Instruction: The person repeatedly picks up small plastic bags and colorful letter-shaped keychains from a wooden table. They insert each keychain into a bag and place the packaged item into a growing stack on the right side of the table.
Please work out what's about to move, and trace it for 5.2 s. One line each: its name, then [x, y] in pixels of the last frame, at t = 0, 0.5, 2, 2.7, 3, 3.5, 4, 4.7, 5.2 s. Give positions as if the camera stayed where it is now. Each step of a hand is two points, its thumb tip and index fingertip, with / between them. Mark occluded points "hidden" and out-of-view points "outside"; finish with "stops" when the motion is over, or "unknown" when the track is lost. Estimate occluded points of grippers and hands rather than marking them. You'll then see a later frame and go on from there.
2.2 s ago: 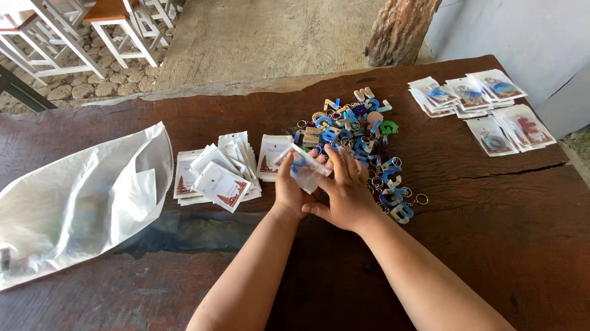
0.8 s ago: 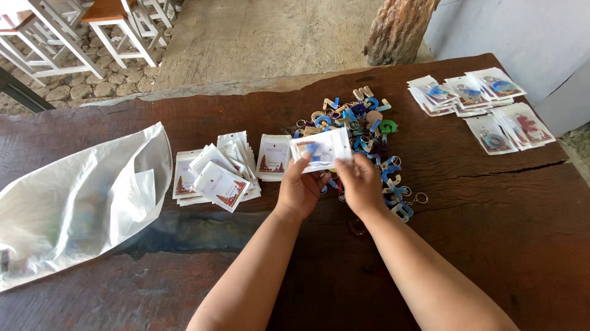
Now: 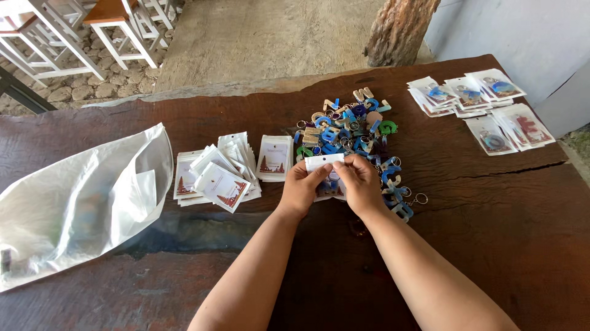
small plastic bag with blue letter keychain: [327, 177] [328, 176] [327, 172] [327, 155] [340, 150] [450, 121] [497, 132] [494, 127] [489, 135]
left hand: [330, 164]/[325, 168] [331, 164]/[328, 166] [320, 159]/[318, 165] [327, 159]/[325, 161] [329, 165]/[332, 156] [355, 190]/[357, 179] [356, 190]/[360, 185] [348, 183]/[352, 177] [299, 169]/[284, 149]
right hand: [335, 164]/[338, 171] [338, 163]/[340, 172] [336, 167]/[336, 167] [318, 177]/[339, 168] [332, 171]/[351, 162] [434, 143]/[448, 136] [486, 147]/[499, 141] [469, 142]/[480, 139] [338, 162]/[341, 162]

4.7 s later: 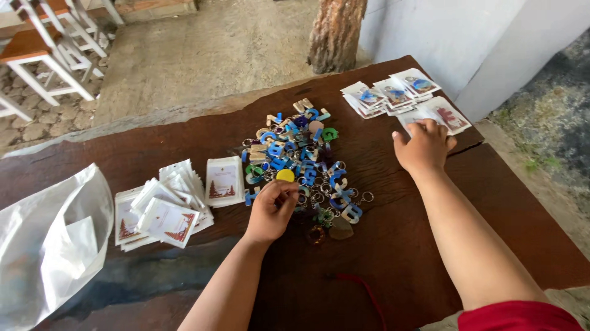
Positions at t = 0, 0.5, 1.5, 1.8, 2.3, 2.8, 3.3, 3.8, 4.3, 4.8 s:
small plastic bag with red print: [223, 179] [220, 172] [264, 166] [274, 170] [271, 170] [262, 156] [247, 173] [243, 188] [230, 188] [239, 188]
left hand: [293, 193]/[296, 187] [247, 186]/[228, 169] [261, 187]/[266, 181] [275, 188]/[273, 177] [260, 183]/[260, 184] [270, 183]/[270, 181] [224, 178]/[245, 163] [204, 179]/[231, 161] [186, 185]/[215, 163] [193, 190]/[228, 160]
right hand: [398, 135]/[407, 132] [281, 174]/[284, 174] [283, 166]/[284, 173] [274, 169]/[280, 180] [262, 177]/[272, 187] [278, 173]/[282, 184] [255, 186]/[263, 195] [255, 199]/[265, 205] [247, 197]/[254, 197] [243, 199]/[235, 183]

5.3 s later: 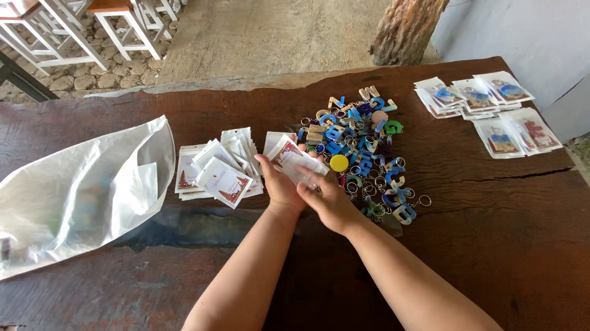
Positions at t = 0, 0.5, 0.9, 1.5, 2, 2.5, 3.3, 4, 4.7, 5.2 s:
round yellow keychain: [339, 163] [339, 163] [339, 163] [339, 163] [339, 163] [339, 163] [338, 169] [346, 157] [318, 178] [315, 176]
left hand: [260, 162]/[299, 140] [257, 152]/[295, 136] [257, 154]/[291, 138] [275, 154]/[304, 145] [276, 147]/[292, 140] [279, 147]/[293, 139] [282, 150]/[298, 140] [277, 149]/[294, 139] [261, 147]/[282, 136] [255, 150]/[280, 137]
right hand: [297, 184]/[296, 162] [287, 209]/[296, 167] [289, 205]/[297, 163] [290, 207]/[302, 161] [292, 207]/[298, 168] [364, 158]/[366, 155] [338, 171]/[337, 160] [341, 154]/[351, 156] [320, 181]/[324, 174] [320, 172]/[321, 175]

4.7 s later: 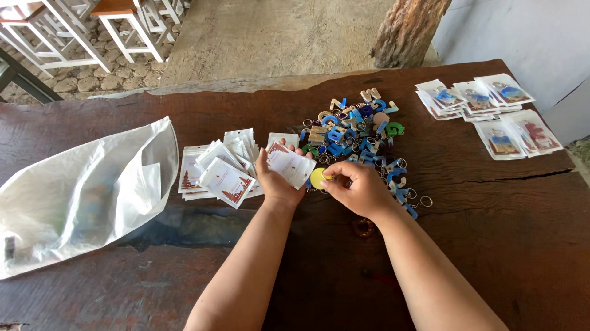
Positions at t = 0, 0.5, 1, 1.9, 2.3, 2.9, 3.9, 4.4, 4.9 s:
small plastic bag with red print: [290, 165] [289, 165] [295, 166] [307, 170] [296, 166] stops
round yellow keychain: [320, 178] [317, 177] [316, 175] [307, 170] [301, 170] [302, 170] [303, 173] [298, 169] [291, 167]
left hand: [263, 149]/[284, 138] [257, 152]/[282, 138] [265, 151]/[290, 138] [303, 158]/[309, 142] [287, 153]/[297, 142] [275, 154]/[290, 140] [263, 156]/[295, 145] [255, 156]/[290, 141] [257, 155]/[293, 142]
right hand: [322, 182]/[326, 175] [322, 173]/[323, 177] [317, 172]/[323, 184] [324, 176]/[337, 161] [317, 191]/[326, 166] [319, 176]/[323, 175] [315, 174]/[325, 177] [306, 192]/[308, 171] [298, 210]/[303, 165]

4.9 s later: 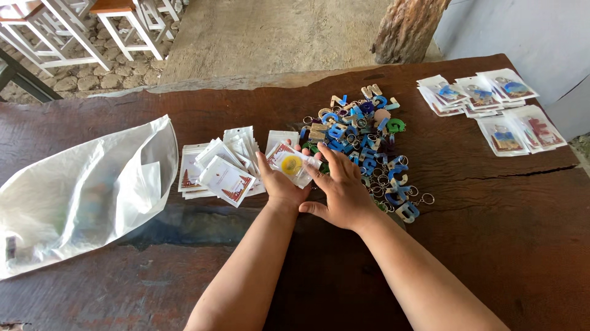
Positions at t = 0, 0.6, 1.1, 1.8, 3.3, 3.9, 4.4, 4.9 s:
small plastic bag with red print: [293, 165] [302, 166] [308, 164] [303, 153] [328, 171] [335, 171] stops
round yellow keychain: [291, 165] [293, 160] [297, 157] [288, 151] [329, 182] [336, 181] [339, 183] [341, 183]
left hand: [257, 153]/[293, 140] [286, 150]/[301, 140] [302, 152]/[312, 140] [290, 147]/[305, 139] [330, 161]/[328, 160] [332, 160]/[329, 164] stops
right hand: [298, 208]/[304, 163] [297, 211]/[305, 159] [300, 211]/[310, 159] [315, 174]/[333, 163] [337, 159]/[339, 163] [340, 157]/[339, 165] [339, 160]/[339, 164] [343, 160]/[340, 169]

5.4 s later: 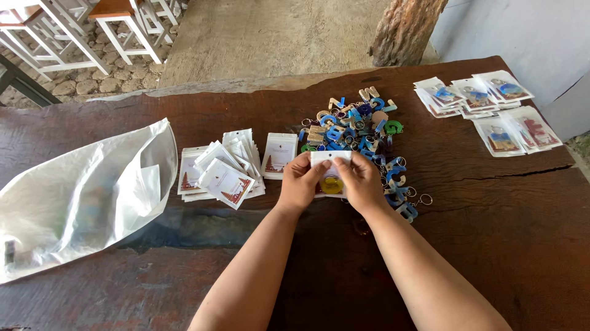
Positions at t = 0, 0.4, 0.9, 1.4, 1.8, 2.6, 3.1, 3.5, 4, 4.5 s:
small plastic bag with red print: [330, 174] [330, 173] [339, 159] [346, 149] [350, 144] [460, 123] [502, 126] [499, 128] [503, 135] [503, 135]
round yellow keychain: [331, 185] [331, 184] [338, 173] [348, 161] [354, 158] [467, 140] [490, 139] [504, 139] [510, 142] [510, 142]
left hand: [333, 163]/[327, 170] [322, 158]/[320, 172] [339, 166]/[333, 167] [342, 169]/[340, 166] [350, 179]/[344, 164] [359, 194]/[358, 160] [361, 192]/[368, 171] [359, 190]/[366, 172] [325, 171]/[332, 167] [305, 170]/[290, 145]
right hand: [335, 160]/[333, 168] [335, 159]/[337, 174] [349, 149]/[347, 152] [356, 142]/[360, 144] [333, 163]/[355, 149] [447, 142]/[465, 134] [496, 139]/[510, 137] [489, 141]/[506, 139] [387, 153]/[390, 152] [318, 177]/[322, 173]

